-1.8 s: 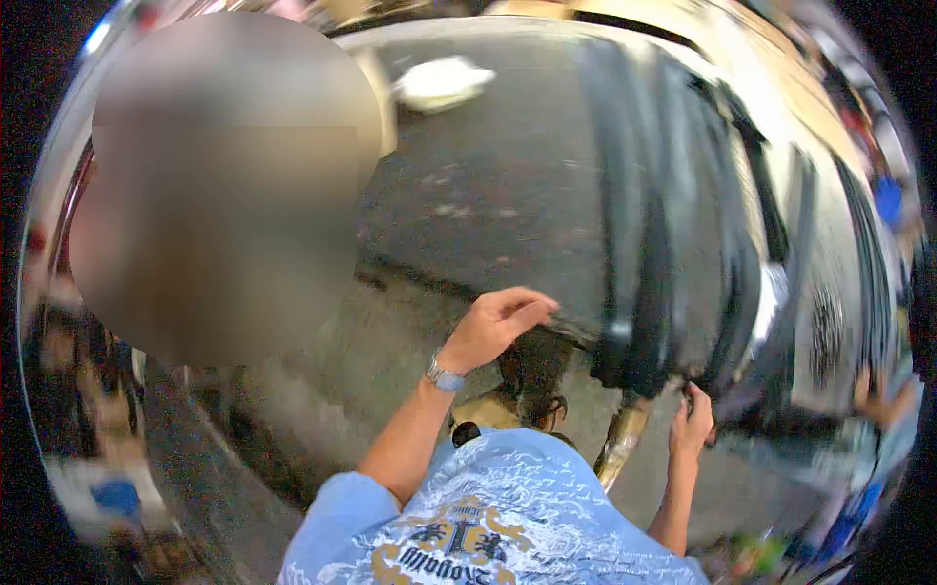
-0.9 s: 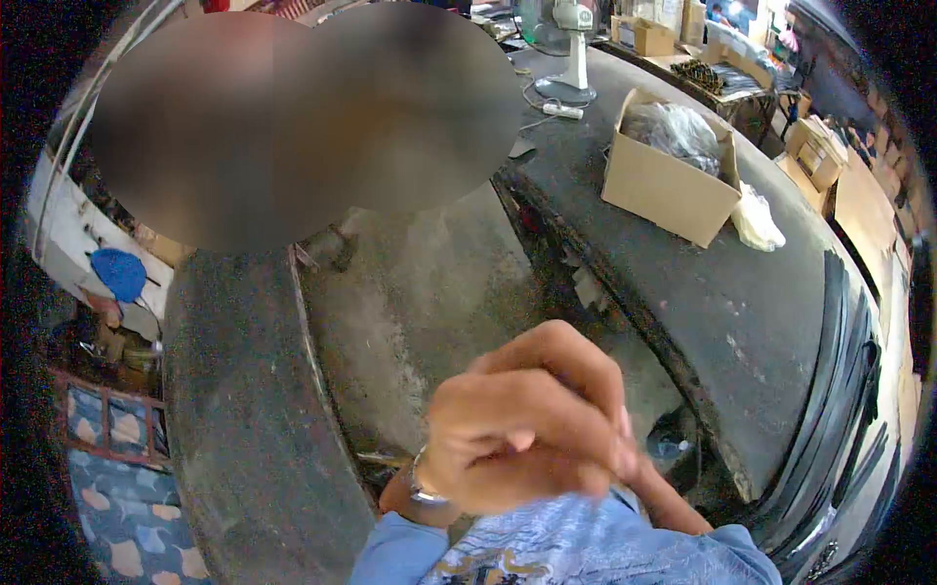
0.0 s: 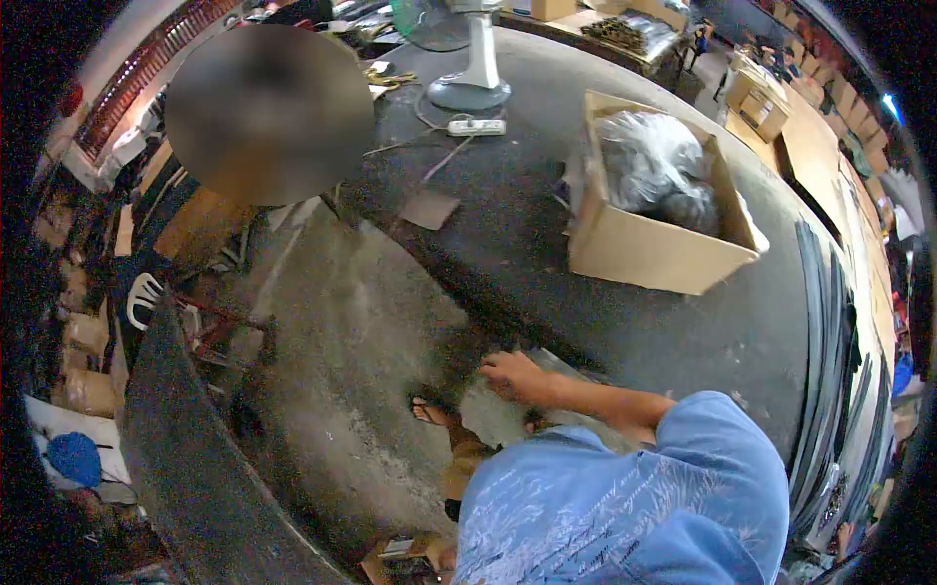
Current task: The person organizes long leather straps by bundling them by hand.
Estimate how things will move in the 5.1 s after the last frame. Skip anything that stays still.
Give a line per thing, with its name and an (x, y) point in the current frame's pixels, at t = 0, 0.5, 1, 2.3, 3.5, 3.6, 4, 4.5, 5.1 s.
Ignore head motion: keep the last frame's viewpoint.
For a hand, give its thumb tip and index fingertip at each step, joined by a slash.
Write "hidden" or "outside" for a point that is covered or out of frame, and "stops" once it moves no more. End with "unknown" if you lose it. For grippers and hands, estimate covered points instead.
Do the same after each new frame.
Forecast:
left hand: (461, 514)/(458, 515) (335, 467)/(337, 466) (275, 392)/(278, 393) (220, 277)/(224, 279) (240, 128)/(243, 128) (240, 125)/(241, 124) (249, 125)/(244, 127) (254, 134)/(243, 138) (274, 97)/(270, 102)
right hand: (496, 388)/(484, 373) (346, 364)/(334, 353) (303, 332)/(295, 326) (226, 217)/(225, 210) (270, 128)/(273, 124) (272, 123)/(276, 120) (289, 110)/(293, 110) (326, 72)/(330, 71) (343, 41)/(346, 36)

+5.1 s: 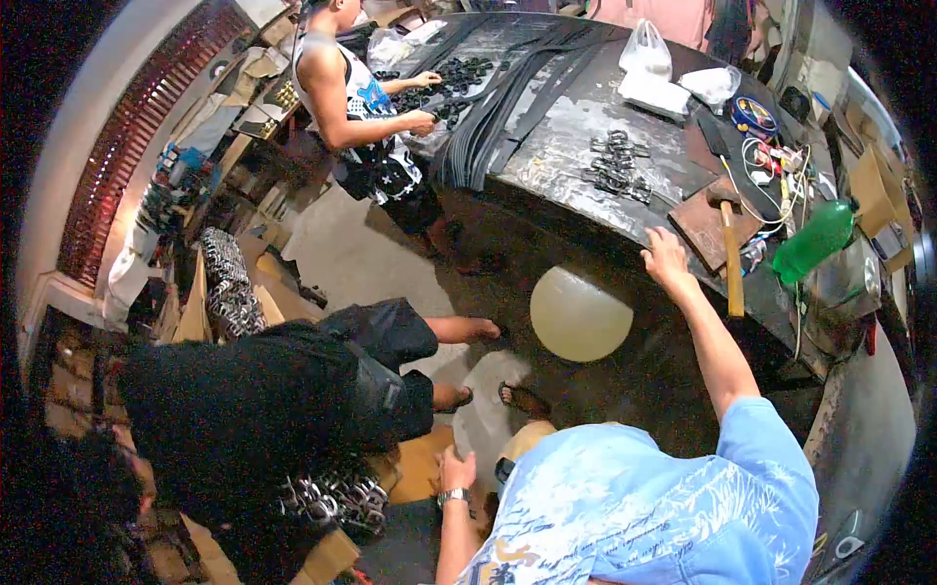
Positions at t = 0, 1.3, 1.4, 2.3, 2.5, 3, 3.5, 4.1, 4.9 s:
left hand: (473, 453)/(450, 445) (417, 262)/(413, 267) (414, 251)/(409, 257) (420, 173)/(422, 174) (427, 154)/(430, 153) (454, 141)/(445, 140) stops
right hand: (645, 254)/(649, 230) (473, 145)/(467, 136) (466, 133)/(462, 127) (469, 127)/(465, 121) (469, 127)/(465, 123) (471, 129)/(467, 123) (489, 115)/(490, 100) (605, 60)/(622, 48) (548, 125)/(550, 111)

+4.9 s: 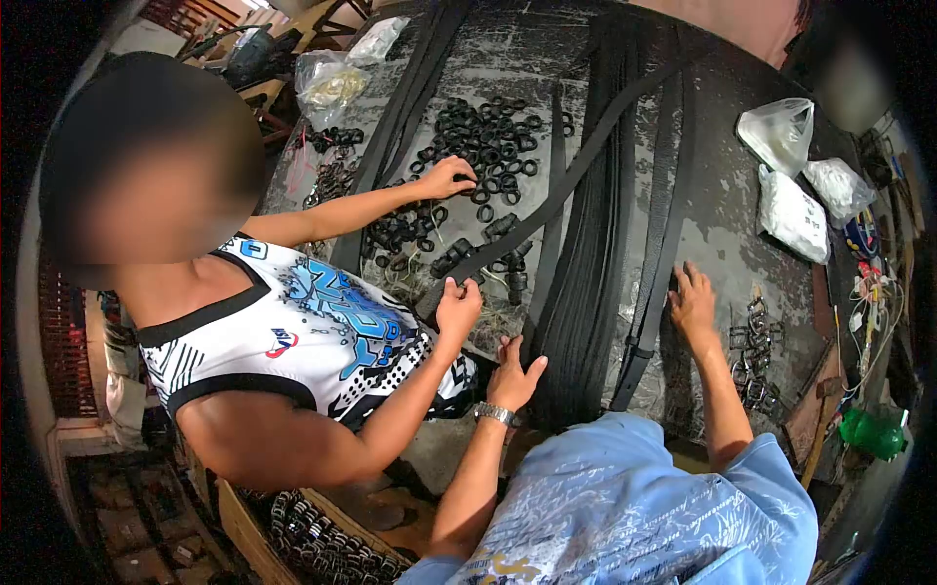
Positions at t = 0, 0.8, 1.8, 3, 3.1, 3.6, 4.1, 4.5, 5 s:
left hand: (544, 360)/(516, 336) (543, 360)/(515, 337) (522, 303)/(506, 293) (523, 335)/(511, 321) stops
right hand: (675, 295)/(678, 268) (809, 250)/(835, 240) (611, 346)/(606, 319) stops

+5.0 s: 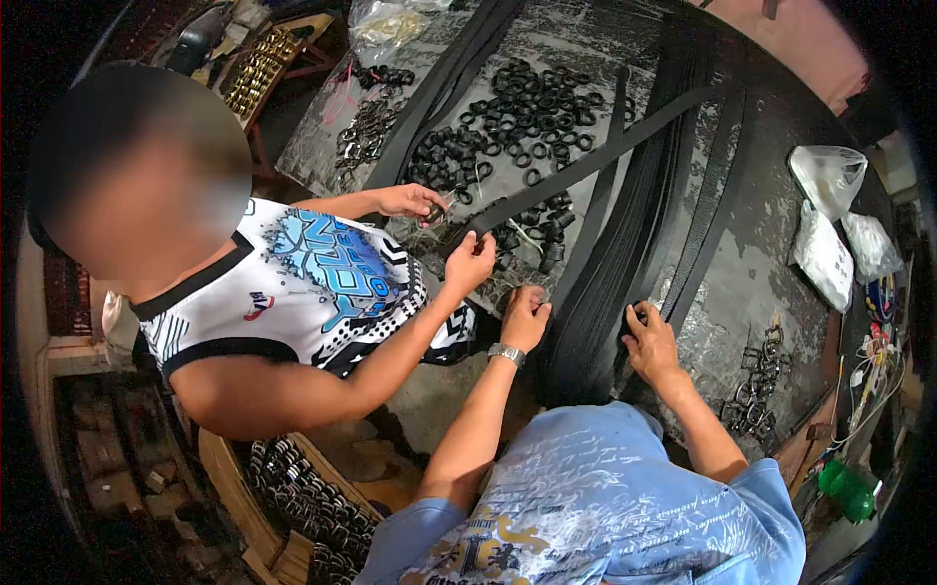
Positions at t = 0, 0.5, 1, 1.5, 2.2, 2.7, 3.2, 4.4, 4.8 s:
thick bundle of black leather straps: (632, 219) (632, 219) (632, 219) (632, 219) (632, 219) (644, 213) (629, 249) (626, 249) (631, 238)
left hand: (547, 306)/(537, 290) (548, 307)/(539, 291) (548, 307)/(539, 291) (548, 310)/(538, 292) (557, 311)/(539, 297) (570, 320)/(558, 309) (587, 338)/(576, 314) (577, 326)/(563, 302) (586, 343)/(565, 321)
right hand: (629, 340)/(629, 310) (656, 333)/(662, 298) (828, 284)/(848, 267) (618, 330)/(619, 308) (620, 324)/(625, 307) (621, 330)/(623, 309) (632, 352)/(636, 327) (624, 359)/(625, 341) (624, 359)/(625, 341)

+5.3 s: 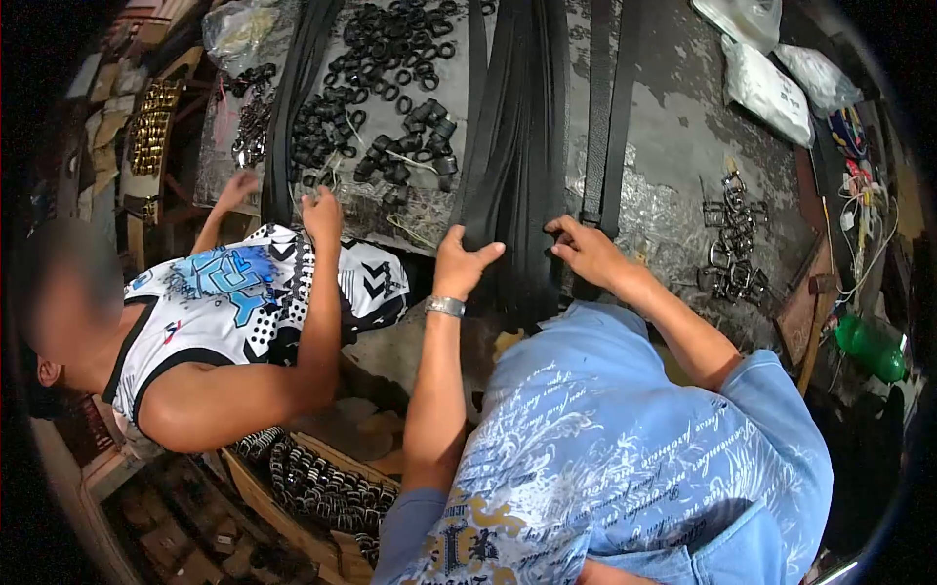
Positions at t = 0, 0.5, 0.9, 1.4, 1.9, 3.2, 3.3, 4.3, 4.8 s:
thick bundle of black leather straps: (520, 139) (514, 146) (516, 151) (520, 143) (263, 120) stops
left hand: (499, 246)/(480, 229) (507, 250)/(483, 235) (512, 251)/(483, 232) (502, 256)/(467, 230) (469, 329)/(464, 319) (336, 373)/(336, 363) (316, 368)/(318, 358) (244, 304)/(246, 299) (232, 230)/(240, 223)
right hand: (555, 249)/(553, 229) (555, 247)/(553, 228) (556, 246)/(554, 228) (555, 247)/(552, 227) (549, 261)/(548, 240) (349, 386)/(354, 378) (346, 397)/(355, 387) (240, 287)/(245, 275) (266, 230)/(275, 218)

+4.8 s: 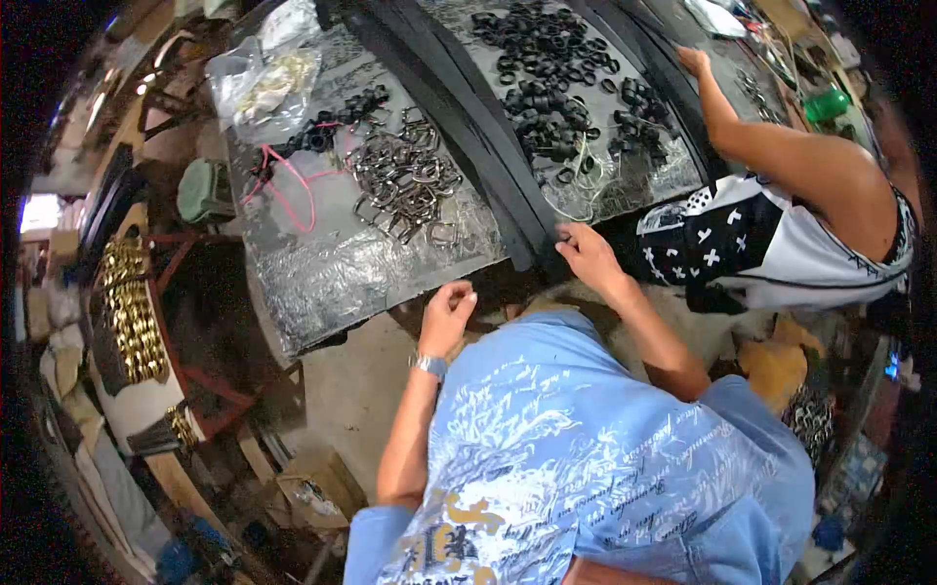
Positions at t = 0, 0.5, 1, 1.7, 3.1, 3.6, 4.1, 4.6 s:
small bundle of black leather straps: (461, 117) (432, 78) (445, 29) outside (737, 527) (795, 503) (875, 383) (882, 335)
left hand: (473, 296)/(468, 287) (508, 195)/(496, 197) (506, 180)/(516, 188) (397, 62)/(469, 54) unknown
right hand: (558, 246)/(560, 228) (516, 204)/(529, 208) (520, 206)/(527, 198) (462, 153)/(484, 120) (595, 466)/(619, 441) (616, 460)/(631, 454) (729, 406)/(730, 403) (774, 342)/(783, 345)

